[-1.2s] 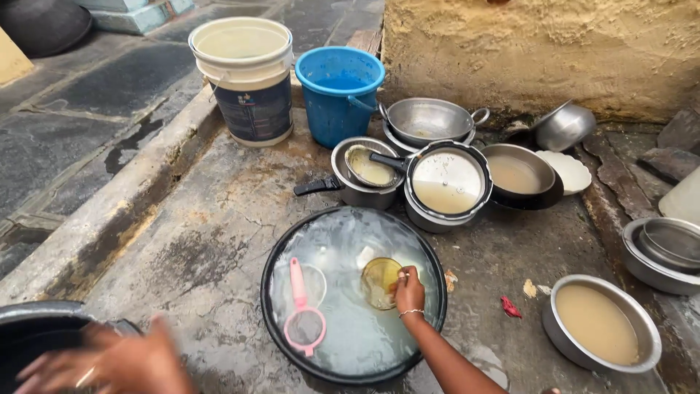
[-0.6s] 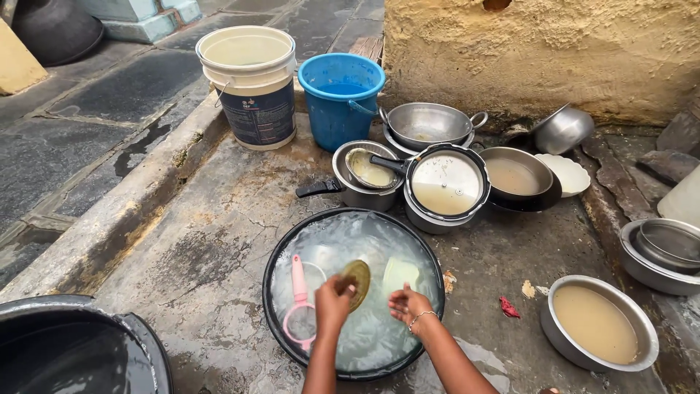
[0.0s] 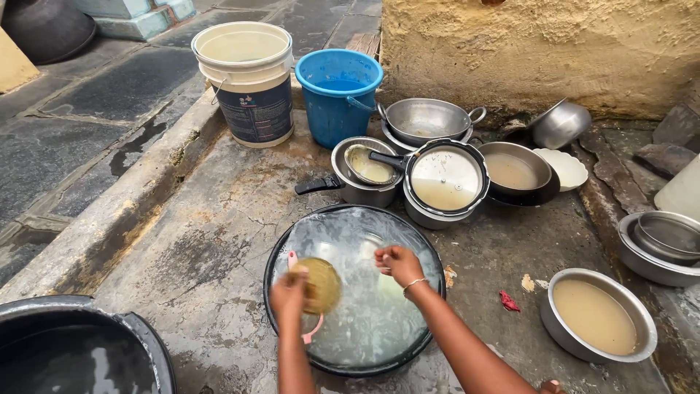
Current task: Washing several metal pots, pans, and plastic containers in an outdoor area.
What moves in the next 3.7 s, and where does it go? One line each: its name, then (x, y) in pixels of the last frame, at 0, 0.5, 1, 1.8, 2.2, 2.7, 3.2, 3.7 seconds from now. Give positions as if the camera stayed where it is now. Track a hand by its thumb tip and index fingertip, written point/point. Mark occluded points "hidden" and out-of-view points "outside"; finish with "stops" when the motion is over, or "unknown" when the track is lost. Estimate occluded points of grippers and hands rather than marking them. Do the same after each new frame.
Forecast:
pale green plastic container: (392, 285) (404, 281) (363, 295) (356, 288) (330, 260) (297, 254) hidden hidden
pink plastic tea strainer: (305, 320) (305, 320) (305, 320) (305, 320) (305, 320) (305, 320) (305, 320) (299, 274)
left hand: (301, 272)/(297, 273) (127, 331)/(132, 319) (338, 283)/(343, 283) (332, 283)/(340, 280) (355, 270)/(326, 244) (294, 255)/(278, 247) (156, 326)/(88, 339) (318, 308)/(304, 299)
right hand: (380, 257)/(372, 257) (391, 309)/(390, 306) (363, 296)/(363, 287) (358, 318)/(350, 306) (403, 287)/(395, 286) (401, 298)/(399, 290) (401, 322)/(402, 319) (396, 321)/(399, 316)

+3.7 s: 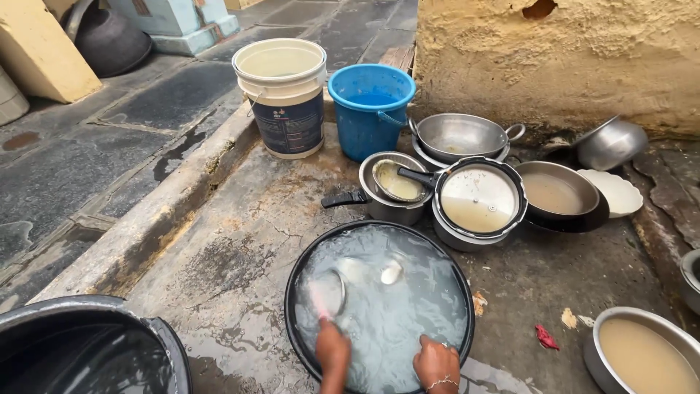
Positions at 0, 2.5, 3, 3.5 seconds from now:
pink plastic tea strainer: (322, 300) (368, 221) hidden hidden
clear round lid with white rim: (329, 292) (329, 292) (329, 292) (348, 285)
left hand: (339, 330)/(326, 319) (373, 242)/(369, 231) unknown

